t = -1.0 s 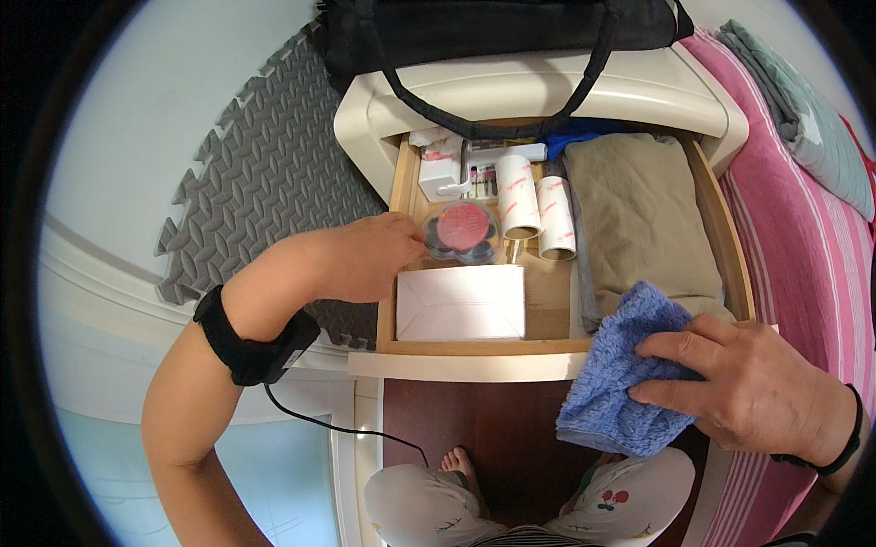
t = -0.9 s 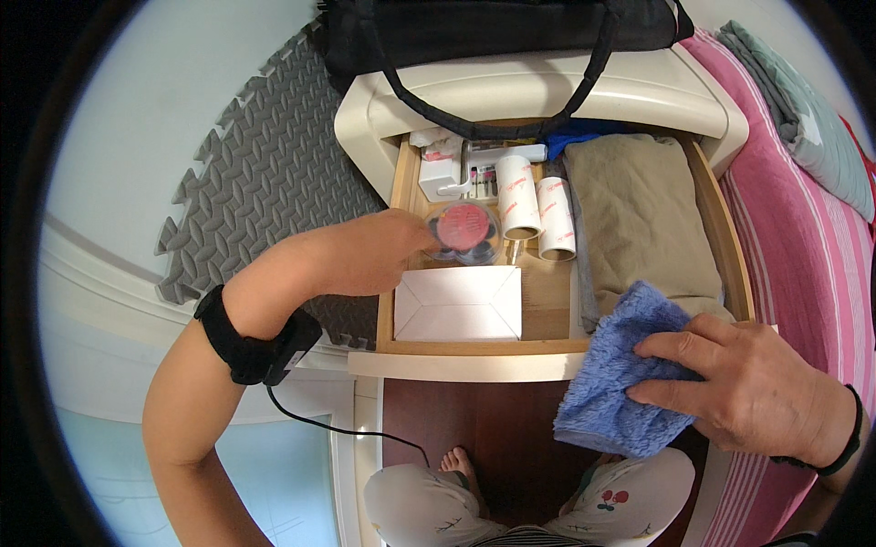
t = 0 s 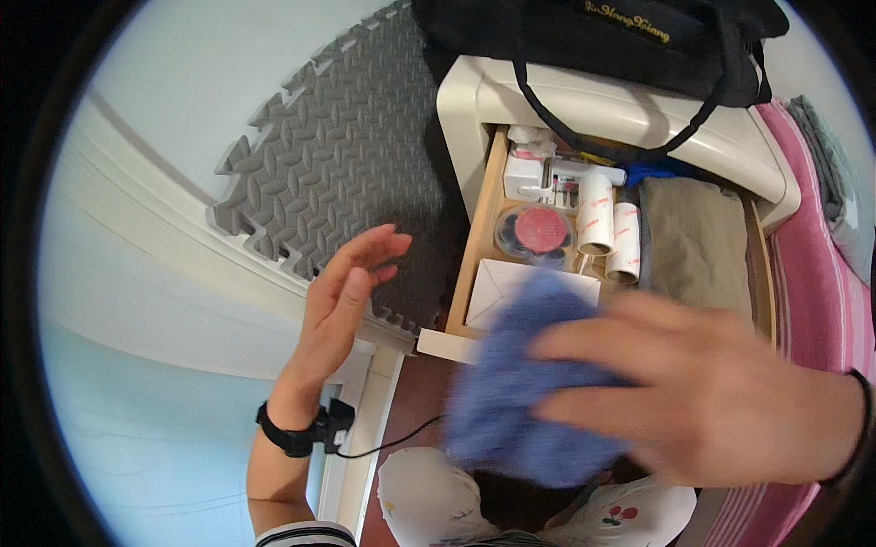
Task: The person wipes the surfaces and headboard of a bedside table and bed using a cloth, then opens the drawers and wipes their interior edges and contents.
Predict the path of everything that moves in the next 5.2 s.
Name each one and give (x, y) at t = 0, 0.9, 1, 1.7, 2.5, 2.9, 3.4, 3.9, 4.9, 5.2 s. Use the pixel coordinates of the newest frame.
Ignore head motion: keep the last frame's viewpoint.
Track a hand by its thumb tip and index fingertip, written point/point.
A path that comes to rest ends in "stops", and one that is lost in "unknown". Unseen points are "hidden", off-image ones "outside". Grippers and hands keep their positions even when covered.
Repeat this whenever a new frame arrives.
blue cleaning cloth: (527, 376) (494, 177) (490, 168) (472, 228) (754, 436) (687, 483) (769, 257) (853, 371) (712, 354) (704, 332)
wooden drawer with cream front: (609, 280) (609, 280) (609, 280) (609, 280) (609, 280) (609, 280) (609, 280) (630, 301) (646, 259) (642, 244)
left hand: (386, 263)/(414, 223) (470, 357)/(465, 327) (472, 360)/(466, 336) (466, 369)/(458, 348) (459, 373)/(455, 342) (500, 383)/(515, 344) (503, 368)/(514, 322) (503, 371)/(512, 328) (534, 237)/(543, 208) (545, 208)/(543, 176)
right hand: (646, 439)/(596, 414) (538, 165)/(501, 169) (535, 166)/(500, 169) (532, 190)/(480, 200) (788, 435)/(766, 431) (749, 488)/(708, 482) (799, 282)/(780, 252) unknown

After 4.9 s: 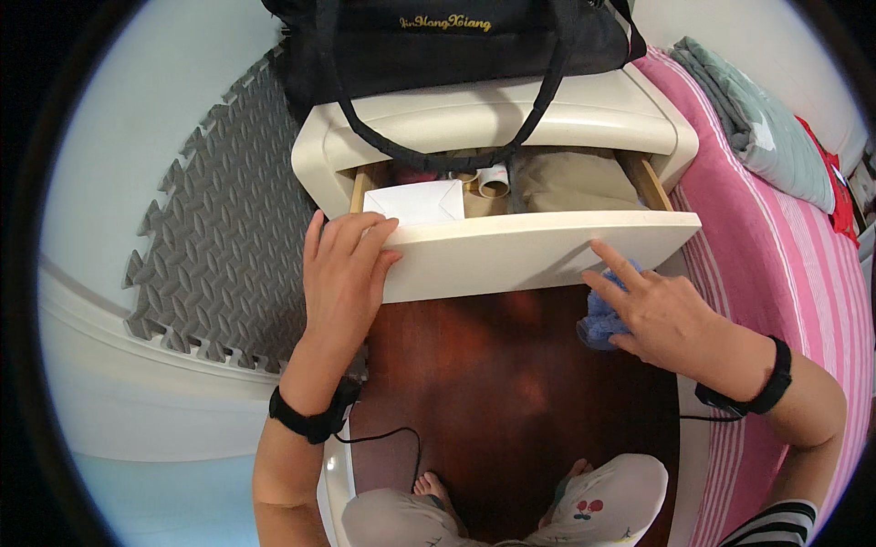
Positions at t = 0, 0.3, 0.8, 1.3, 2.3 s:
blue cleaning cloth: (602, 312) (593, 289) (577, 253) (567, 237) (418, 197)
wooden drawer with cream front: (513, 235) (510, 219) (503, 196) (502, 184) (499, 184)
left hand: (392, 253)/(391, 225) (399, 219)/(389, 190) (407, 178)/(328, 131) (399, 167)/(330, 123) (337, 176)/(341, 131)
right hand: (624, 335)/(598, 279) (607, 311)/(583, 251) (591, 270)/(573, 219) (578, 247)/(566, 206) (414, 234)/(394, 214)

